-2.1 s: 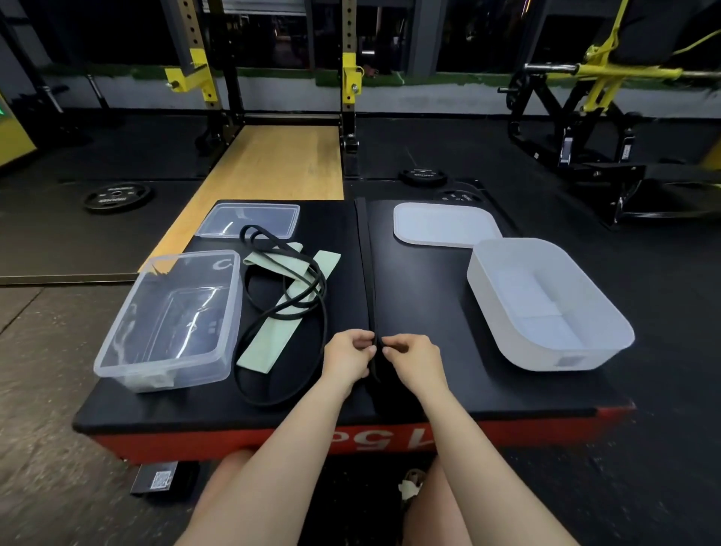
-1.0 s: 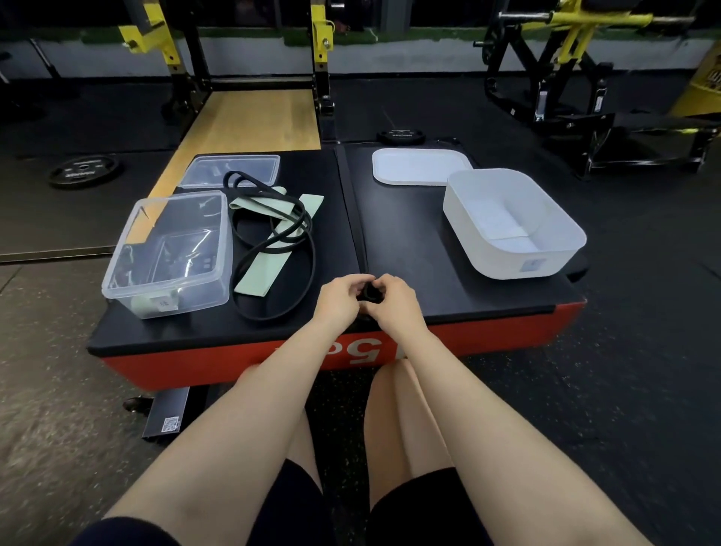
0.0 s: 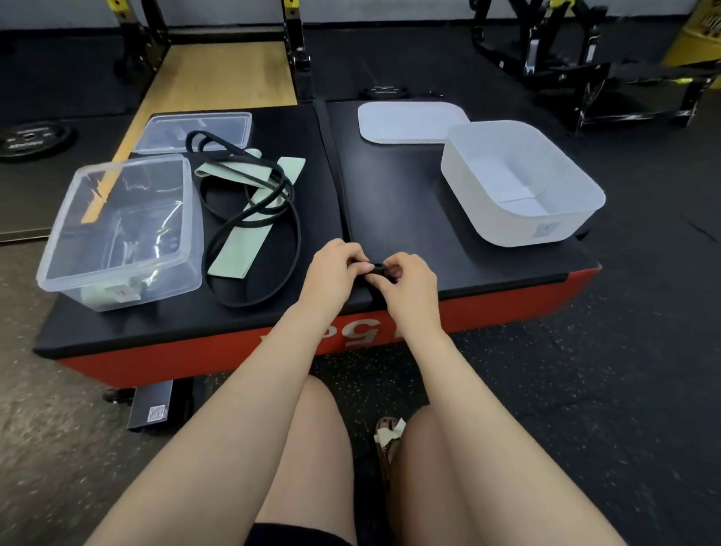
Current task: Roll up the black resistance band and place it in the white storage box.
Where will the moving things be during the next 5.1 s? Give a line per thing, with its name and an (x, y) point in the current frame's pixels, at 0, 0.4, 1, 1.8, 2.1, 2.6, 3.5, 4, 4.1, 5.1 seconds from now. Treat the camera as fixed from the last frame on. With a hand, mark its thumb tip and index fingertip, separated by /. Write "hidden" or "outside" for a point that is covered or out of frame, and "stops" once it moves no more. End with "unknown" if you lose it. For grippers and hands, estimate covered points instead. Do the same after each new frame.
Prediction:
black resistance band: (380, 269) (372, 265) (366, 261) (368, 258) (373, 259) (366, 262) stops
left hand: (369, 264)/(365, 267) (376, 272)/(375, 259) (385, 259)/(375, 262) (379, 252)/(370, 244) (363, 245)/(355, 228) (364, 244)/(355, 248) (361, 250)/(349, 238) stops
right hand: (370, 272)/(381, 265) (373, 278)/(380, 270) (378, 269)/(385, 263) (380, 264)/(382, 270) (369, 262)/(370, 259) (363, 268)/(357, 256) (346, 268)/(364, 264) (359, 271)/(356, 244) (357, 271)/(364, 239) (356, 264)/(362, 253)

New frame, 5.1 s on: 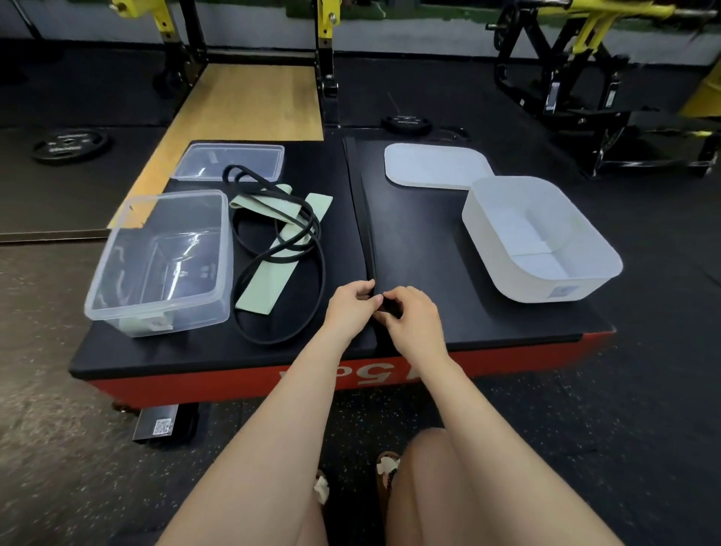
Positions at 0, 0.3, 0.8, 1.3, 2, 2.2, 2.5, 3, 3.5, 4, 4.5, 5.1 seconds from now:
left hand: (383, 299)/(373, 281) (385, 305)/(368, 290) (391, 308)/(377, 297) (384, 307)/(367, 290) (390, 305)/(376, 302) (387, 307)/(375, 301) (384, 306)/(371, 297) (390, 305)/(373, 287) (385, 305)/(373, 297) (387, 305)/(373, 284) (382, 304)/(372, 297) (386, 308)/(370, 282)
right hand: (377, 309)/(383, 298) (382, 319)/(378, 296) (393, 332)/(388, 299) (366, 318)/(401, 319) (389, 326)/(388, 309) (388, 327)/(385, 307) (369, 320)/(400, 298) (383, 316)/(387, 295) (383, 321)/(398, 295) (383, 314)/(395, 296) (394, 323)/(385, 290) (382, 310)/(394, 290)

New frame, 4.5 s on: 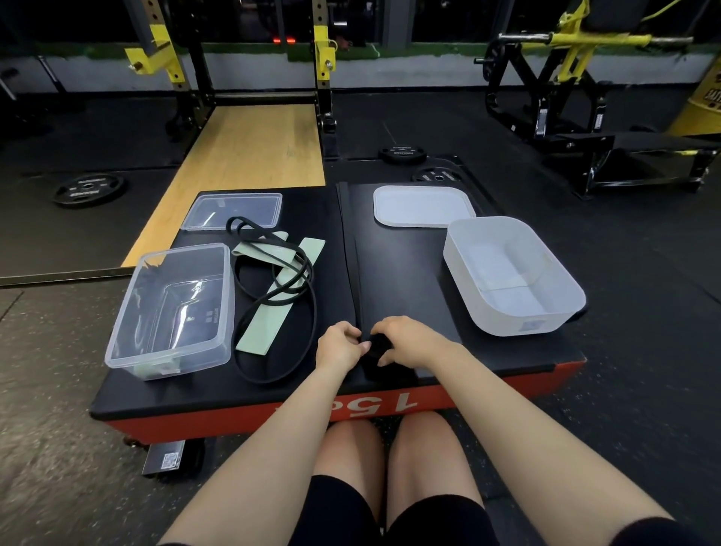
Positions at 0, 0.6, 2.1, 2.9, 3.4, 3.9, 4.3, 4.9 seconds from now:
left hand: (368, 342)/(359, 336) (371, 346)/(357, 321) (369, 331)/(363, 322) (369, 333)/(362, 323) (371, 333)/(358, 316) (370, 333)/(362, 326) (369, 330)/(360, 323) (366, 329)/(361, 318)
right hand: (378, 360)/(370, 329) (367, 348)/(378, 328) (377, 359)/(370, 325) (360, 347)/(380, 320) (370, 352)/(371, 321) (380, 357)/(373, 317) (362, 347)/(386, 321) (370, 349)/(374, 321)

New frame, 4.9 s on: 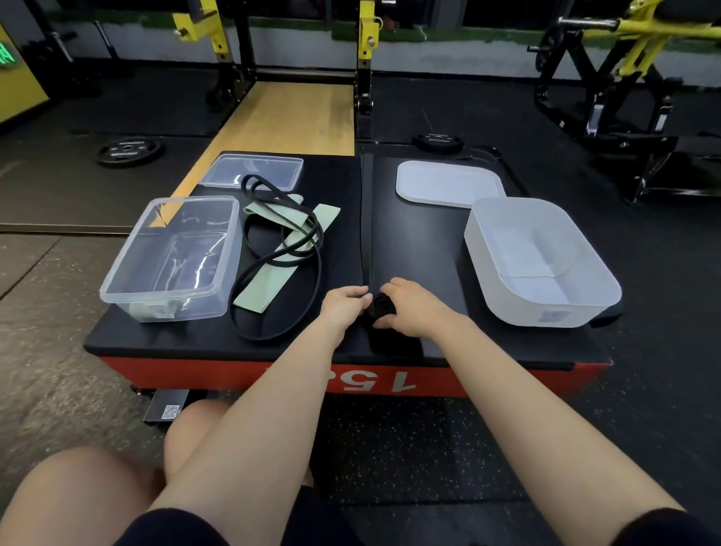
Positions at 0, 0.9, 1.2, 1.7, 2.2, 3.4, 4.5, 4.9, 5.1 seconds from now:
right hand: (371, 320)/(380, 292) (379, 321)/(378, 279) (363, 311)/(391, 285) (369, 318)/(379, 275) (381, 325)/(373, 281) (385, 322)/(373, 281) (377, 321)/(374, 268) (379, 322)/(381, 271) (367, 311)/(392, 283)

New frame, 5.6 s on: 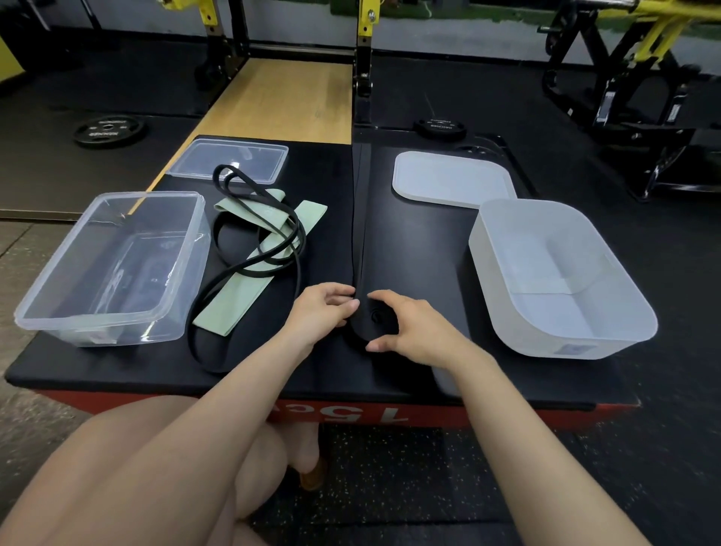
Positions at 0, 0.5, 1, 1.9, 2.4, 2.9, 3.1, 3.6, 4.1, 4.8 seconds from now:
left hand: (358, 301)/(356, 288) (362, 303)/(353, 297) (361, 310)/(355, 275) (363, 295)/(356, 296) (360, 301)/(354, 271) (359, 293)/(356, 287) (360, 301)/(356, 294) (358, 301)/(355, 294) (355, 292)/(353, 274) (357, 305)/(354, 293)
right hand: (365, 345)/(368, 290) (374, 346)/(381, 280) (355, 331)/(385, 284) (374, 342)/(381, 280) (352, 321)/(391, 280) (369, 349)/(369, 288) (374, 349)/(364, 290) (341, 325)/(389, 280) (353, 337)/(372, 284) (363, 341)/(388, 277)

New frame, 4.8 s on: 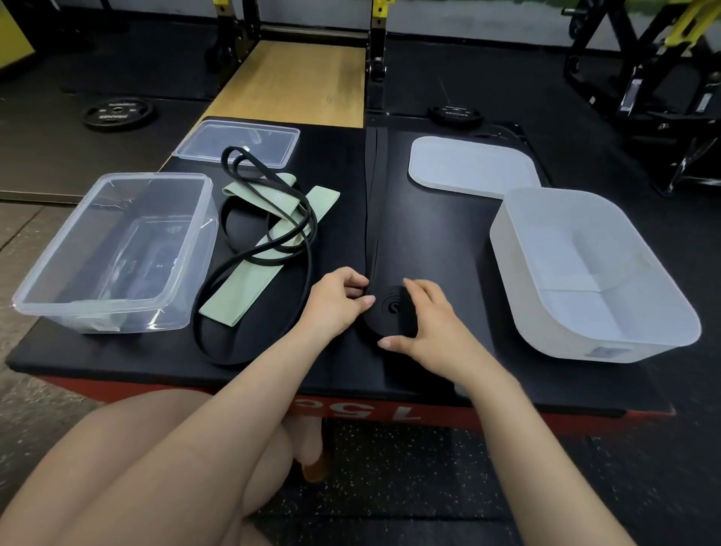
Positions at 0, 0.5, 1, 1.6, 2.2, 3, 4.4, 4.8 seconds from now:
left hand: (371, 298)/(368, 285) (370, 293)/(367, 264) (378, 293)/(370, 283) (375, 297)/(367, 261) (375, 292)/(373, 274) (374, 299)/(374, 270) (373, 294)/(372, 270) (374, 284)/(373, 272)
right hand: (377, 336)/(404, 269) (363, 319)/(397, 272) (386, 340)/(377, 285) (364, 303)/(409, 268) (372, 336)/(379, 271) (363, 305)/(414, 270) (362, 305)/(410, 265) (365, 322)/(391, 268)

